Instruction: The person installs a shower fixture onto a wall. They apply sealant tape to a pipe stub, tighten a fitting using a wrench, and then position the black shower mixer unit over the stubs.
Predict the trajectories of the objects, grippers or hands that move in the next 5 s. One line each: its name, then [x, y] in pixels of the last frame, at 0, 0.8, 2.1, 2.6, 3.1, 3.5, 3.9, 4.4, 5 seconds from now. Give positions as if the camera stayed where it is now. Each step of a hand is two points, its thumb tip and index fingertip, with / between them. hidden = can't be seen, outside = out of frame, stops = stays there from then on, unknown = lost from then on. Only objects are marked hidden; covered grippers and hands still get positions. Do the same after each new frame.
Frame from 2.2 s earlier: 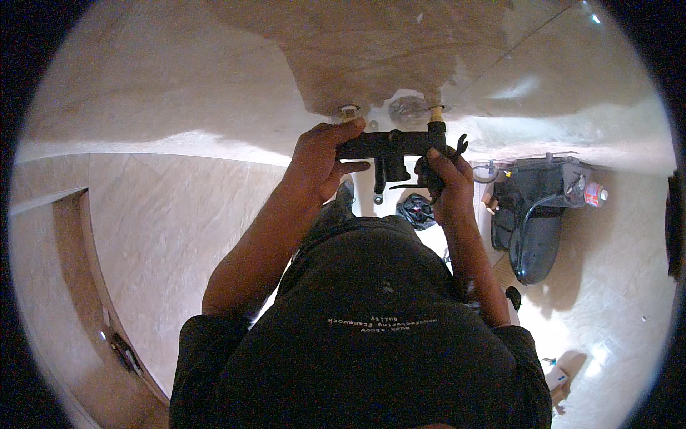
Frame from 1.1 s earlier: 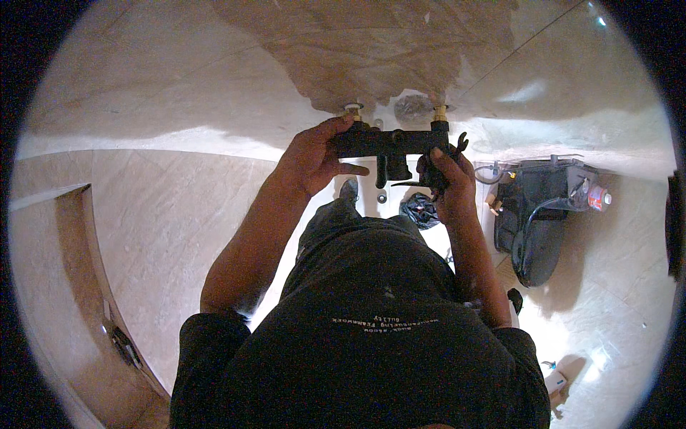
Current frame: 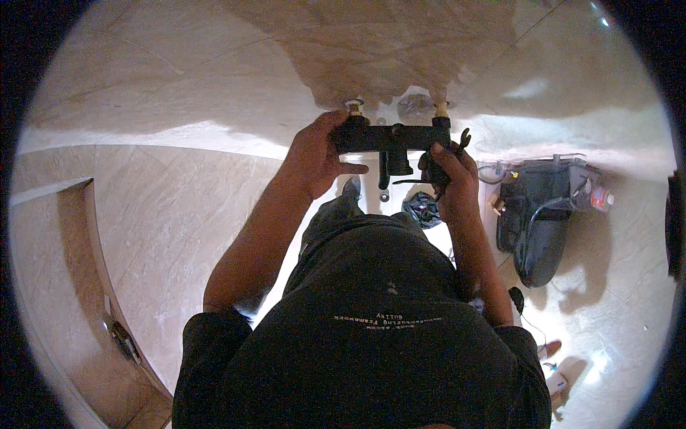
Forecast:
black shower mixer: [396, 138] [395, 137] [392, 137] [394, 136] [392, 137] [391, 136] [391, 136] [391, 131] [387, 126]
small black wrench: [461, 148] [461, 144] [458, 144] [459, 144] [457, 143] [458, 142] [458, 142] [458, 137] [455, 132]
left hand: [348, 111]/[360, 119] [354, 112]/[360, 120] [343, 113]/[354, 116] [349, 108]/[358, 113] [347, 109]/[356, 119] [348, 113]/[354, 119] [348, 112]/[351, 115] [349, 107]/[354, 112] [350, 97]/[351, 103]
right hand: [437, 146]/[430, 149] [435, 145]/[430, 150] [435, 147]/[426, 150] [436, 145]/[427, 148] [434, 145]/[427, 150] [432, 144]/[426, 149] [434, 145]/[426, 149] [434, 143]/[426, 146] [429, 135]/[422, 140]

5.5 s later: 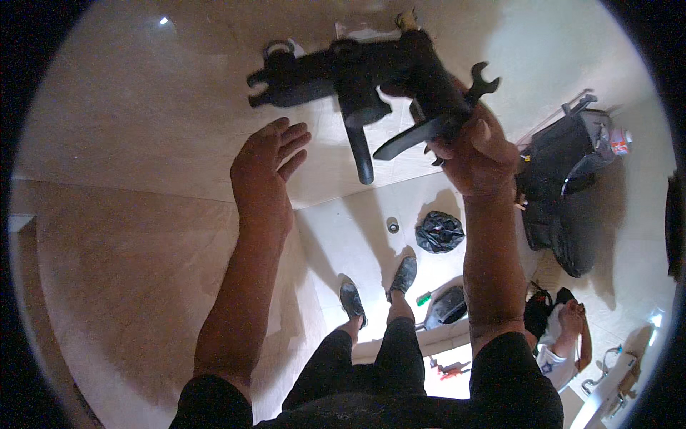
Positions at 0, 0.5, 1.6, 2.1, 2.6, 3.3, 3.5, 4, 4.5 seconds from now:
black shower mixer: [352, 71] [349, 72] [357, 81] [348, 91] [360, 91] [349, 89] [352, 89] [348, 89] [339, 86]
small black wrench: [473, 94] [474, 112] [467, 96] [449, 94] [454, 101] [454, 96] [455, 96] [460, 94] [458, 91]
left hand: [260, 125]/[285, 123] [276, 112]/[253, 85] [280, 57]/[285, 78] [283, 73]/[299, 85] [289, 68]/[309, 85] [275, 69]/[299, 80] [282, 68]/[302, 84] [266, 71]/[295, 85] [268, 68]/[294, 84]
right hand: [480, 113]/[427, 74] [461, 111]/[419, 78] [447, 96]/[423, 77] [427, 101]/[411, 84] [438, 107]/[420, 90] [427, 101]/[417, 85] [430, 99]/[421, 85] [436, 101]/[422, 83] [435, 95]/[417, 77]

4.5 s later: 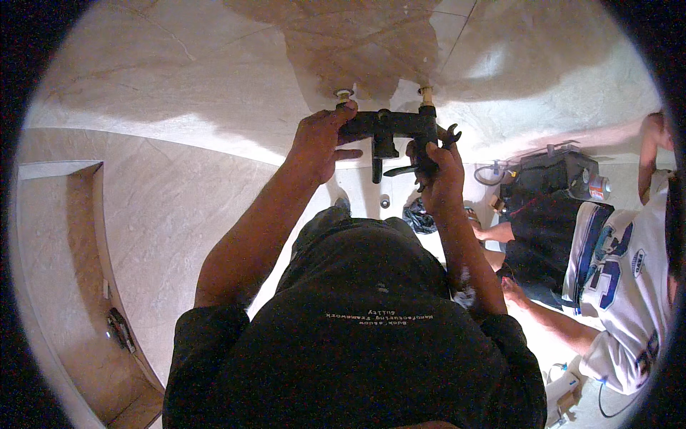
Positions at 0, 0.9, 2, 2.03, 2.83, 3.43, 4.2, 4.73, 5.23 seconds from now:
black shower mixer: [384, 124] [382, 126] [381, 126] [380, 126] [380, 130] [323, 175] [290, 181] [295, 180] [289, 186]
small black wrench: [447, 143] [446, 144] [448, 142] [448, 142] [450, 138] [413, 152] [343, 98] [361, 78] [363, 78]
brass offset pipe fitting: [344, 98] [344, 98] [344, 98] [344, 98] [344, 98] [344, 98] [344, 98] [381, 74] [376, 82]
left hand: [346, 102]/[355, 110] [333, 98]/[348, 108] [337, 100]/[350, 106] [338, 100]/[351, 107] [335, 121]/[351, 120] [291, 141]/[308, 147] [289, 146]/[298, 160] [294, 143]/[302, 158] [289, 147]/[298, 163]
right hand: [433, 145]/[428, 126] [432, 147]/[426, 127] [431, 147]/[429, 128] [431, 147]/[428, 129] [432, 144]/[428, 128] [412, 158]/[399, 157] [336, 99]/[324, 102] [358, 78]/[342, 81] [357, 81]/[339, 82]

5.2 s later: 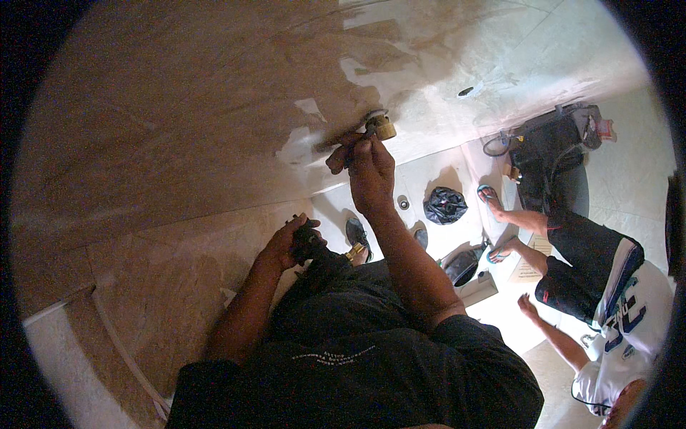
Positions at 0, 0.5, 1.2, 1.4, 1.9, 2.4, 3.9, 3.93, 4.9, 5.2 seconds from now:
black shower mixer: [318, 253] [318, 256] [317, 259] [313, 260] [318, 264] [320, 269] [377, 225] [383, 218] [427, 162] [426, 161]
small black wrench: [369, 132] [369, 135] [366, 136] [367, 136] [358, 140] [354, 144] [446, 216] [449, 215] [500, 136] [497, 135]
brass offset pipe fitting: [383, 128] [381, 131] [381, 132] [382, 132] [378, 137] [375, 145] stops
left hand: [302, 213]/[316, 224] [301, 215]/[316, 224] [298, 219]/[315, 227] [294, 222]/[310, 231] [299, 228]/[315, 236] [301, 232]/[317, 239] [323, 199]/[347, 195] [327, 195]/[350, 191] [362, 165]/[382, 153] [357, 166]/[381, 154]
right hand: [366, 141]/[340, 143] [371, 141]/[352, 145] [365, 141]/[334, 149] [364, 142]/[338, 158] [343, 142]/[323, 165] [347, 140]/[321, 155] [414, 230]/[431, 233] [419, 229]/[435, 230] [481, 160]/[477, 139] [478, 157]/[477, 138]

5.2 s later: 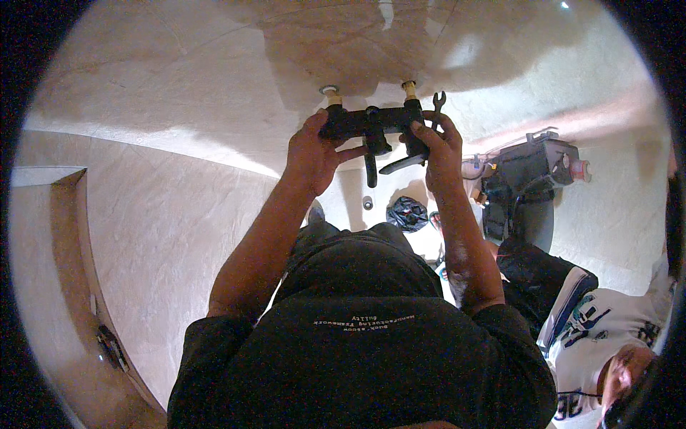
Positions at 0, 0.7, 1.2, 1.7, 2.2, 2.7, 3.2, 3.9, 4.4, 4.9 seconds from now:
black shower mixer: [373, 121] [374, 122] [371, 122] [370, 127] [317, 185] [279, 207] [289, 204] [286, 220] [289, 231] [269, 243]
small black wrench: [436, 113] [437, 113] [435, 115] [433, 123] [410, 142] [378, 121] [369, 88] [358, 101] [360, 107] [354, 152]
brass offset pipe fitting: [333, 98] [333, 98] [333, 98] [333, 98] [333, 98] [333, 98] [342, 90] [338, 103] [342, 106] [345, 113]
left hand: [320, 112]/[341, 111] [328, 111]/[345, 111] [326, 109]/[340, 110] [330, 107]/[344, 111] [283, 158]/[291, 162] [242, 182]/[257, 188] [254, 182]/[266, 187] [245, 203]/[264, 205] [250, 209]/[267, 215] [233, 229]/[247, 231]
right hand: [416, 125]/[421, 115] [416, 127]/[421, 115] [416, 127]/[418, 115] [410, 136]/[416, 126] [407, 153]/[398, 157] [379, 131]/[373, 126] [393, 92]/[388, 84] [374, 108]/[370, 101] [362, 114]/[364, 112] [354, 163]/[351, 163]

